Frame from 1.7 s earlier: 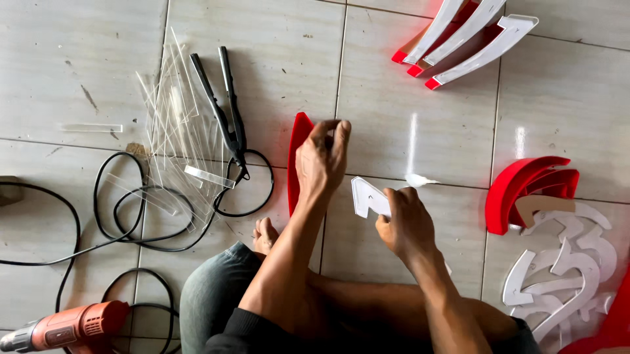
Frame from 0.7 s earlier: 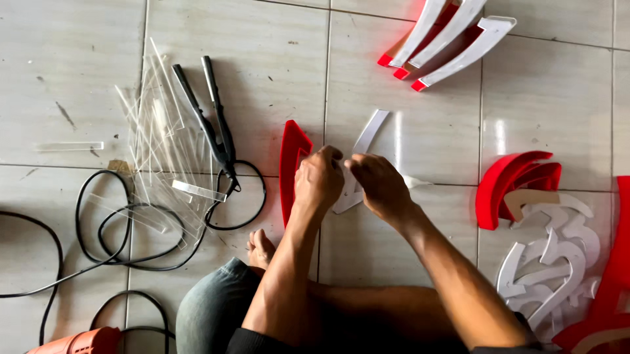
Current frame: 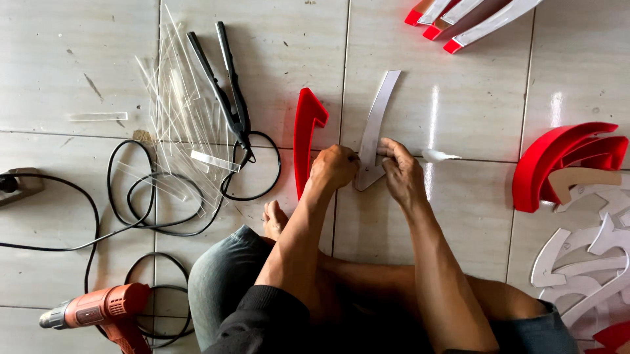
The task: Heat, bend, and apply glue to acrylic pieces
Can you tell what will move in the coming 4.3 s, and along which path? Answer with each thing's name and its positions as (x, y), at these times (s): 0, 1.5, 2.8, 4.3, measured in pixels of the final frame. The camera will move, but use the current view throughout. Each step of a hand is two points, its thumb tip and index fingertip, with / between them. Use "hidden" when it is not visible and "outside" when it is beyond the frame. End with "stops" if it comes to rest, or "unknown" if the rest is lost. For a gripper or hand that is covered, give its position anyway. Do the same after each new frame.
small white glue bottle: (436, 155) (441, 157) (388, 194) (398, 179)
left hand: (352, 165)/(359, 161) (359, 164)/(356, 159) stops
right hand: (386, 162)/(380, 141) (423, 161)/(434, 152) (379, 200)/(382, 192) (389, 183)/(390, 184)

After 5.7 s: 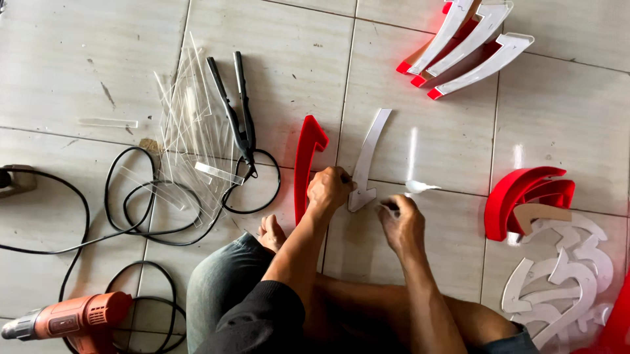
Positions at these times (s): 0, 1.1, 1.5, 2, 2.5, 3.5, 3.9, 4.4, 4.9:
white acrylic letter piece: (366, 159) (366, 159) (366, 159) (366, 155) (389, 166) (366, 176) stops
left hand: (350, 186)/(349, 181) (351, 181)/(350, 178) (360, 176)/(354, 163) (370, 161)/(361, 149) (381, 177)/(387, 163) (218, 163)/(224, 135) (189, 246)/(178, 225) (199, 189)/(207, 165) (106, 183)/(112, 172)
right hand: (380, 210)/(387, 199) (375, 213)/(375, 188) (422, 264)/(420, 258) (417, 250)/(411, 238) (478, 244)/(473, 231) (399, 250)/(393, 235) (388, 244)/(387, 225) stops

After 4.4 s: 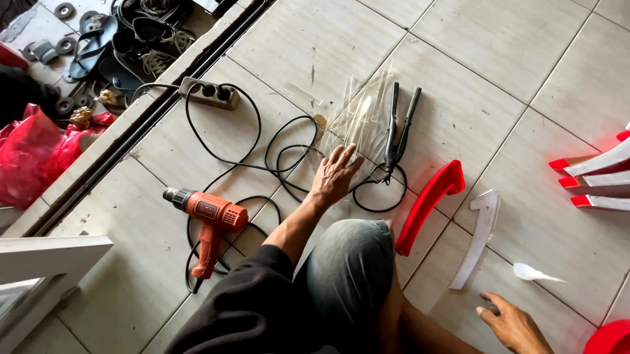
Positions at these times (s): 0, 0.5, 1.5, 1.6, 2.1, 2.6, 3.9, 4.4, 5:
short clear acrylic strip: (305, 93) (305, 93) (305, 93) (305, 93) (305, 93) (305, 93) (515, 261) (492, 247) (486, 263)
left hand: (344, 173)/(361, 159) (304, 134)/(307, 129) (318, 166)/(335, 159) (313, 165)/(327, 162) (300, 158)/(302, 156) (297, 119)/(309, 109) (474, 238)/(476, 225) (481, 252)/(483, 235) (529, 229)/(514, 224)
right hand: (481, 310)/(482, 295) (479, 308)/(480, 293) (478, 307)/(480, 291) (478, 307)/(480, 291) (477, 307)/(479, 292) (476, 307)/(479, 293) (536, 279)/(531, 272) (505, 269)/(506, 252) (532, 271)/(526, 255)

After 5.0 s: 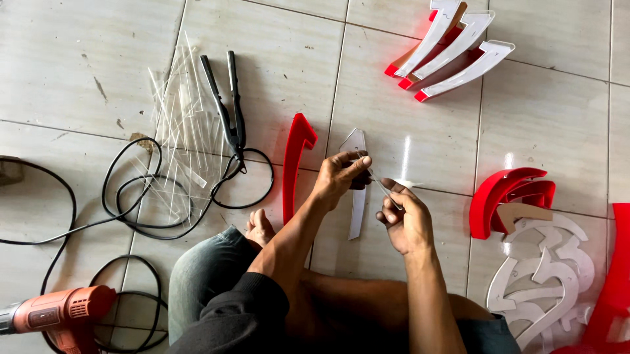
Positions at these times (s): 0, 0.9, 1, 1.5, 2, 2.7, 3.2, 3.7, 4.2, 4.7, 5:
small white glue bottle: (405, 184) (405, 184) (405, 184) (405, 184) (405, 184) (405, 184) (405, 184) (405, 184) (405, 184) (417, 181) (406, 167)
left hand: (371, 158)/(366, 155) (355, 178)/(353, 168) (355, 178)/(354, 168) (357, 179)/(358, 170) (356, 181)/(359, 174) (354, 181)/(359, 175) (362, 179)/(360, 173) (363, 180)/(361, 173) (364, 181)/(361, 173) (369, 182)/(365, 174) (380, 182)/(377, 176)
right hand: (391, 194)/(384, 179) (359, 192)/(363, 184) (359, 193)/(363, 186) (359, 197)/(365, 191) (361, 199)/(365, 192) (360, 198)/(365, 193) (360, 199)/(365, 193) (360, 198)/(365, 193) (401, 208)/(407, 206) (407, 181)/(415, 179) (403, 177)/(404, 173)

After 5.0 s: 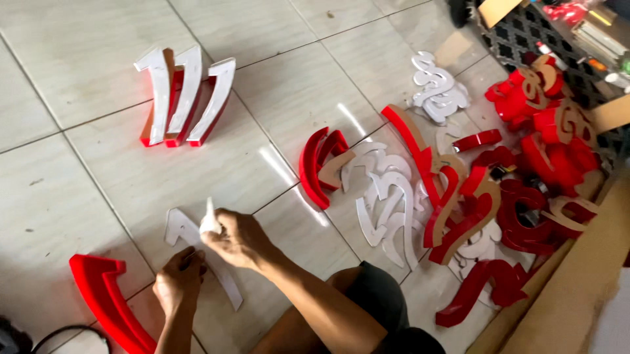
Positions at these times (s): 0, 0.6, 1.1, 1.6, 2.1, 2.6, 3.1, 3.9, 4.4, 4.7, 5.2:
small white glue bottle: (210, 222) (209, 255) (214, 252) (214, 249) (209, 255) (209, 254) (210, 251) (210, 252) (216, 256) (216, 247) (223, 229)
left hand: (201, 253)/(197, 247) (199, 257)/(198, 248) (204, 253)/(198, 248) (206, 251)/(198, 249) (186, 262)/(182, 254) (187, 262)/(183, 254) stops
right hand: (210, 235)/(212, 229) (217, 263)/(212, 252) (222, 261)/(216, 249) (224, 260)/(215, 246) (213, 265)/(205, 253) (214, 262)/(211, 252) (215, 260)/(210, 250) (218, 258)/(212, 250) (225, 261)/(227, 260) (221, 257)/(221, 245) (222, 237)/(226, 224)

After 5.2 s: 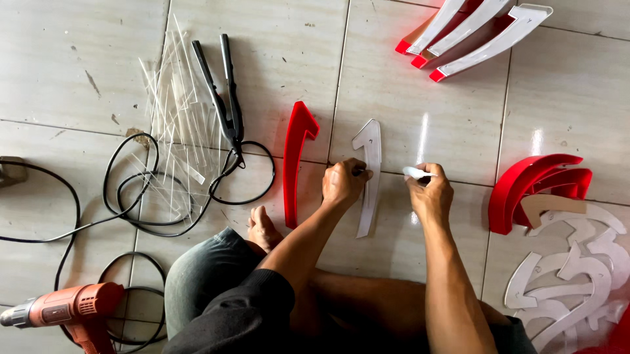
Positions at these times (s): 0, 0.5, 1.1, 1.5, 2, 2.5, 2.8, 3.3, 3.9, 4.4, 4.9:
right hand: (407, 178)/(418, 170) (379, 204)/(380, 197) (368, 189)/(367, 160) (369, 191)/(366, 160) (369, 190)/(367, 160) (369, 189)/(367, 159) (369, 195)/(374, 177) (366, 205)/(369, 205) (366, 210)/(369, 208) stops

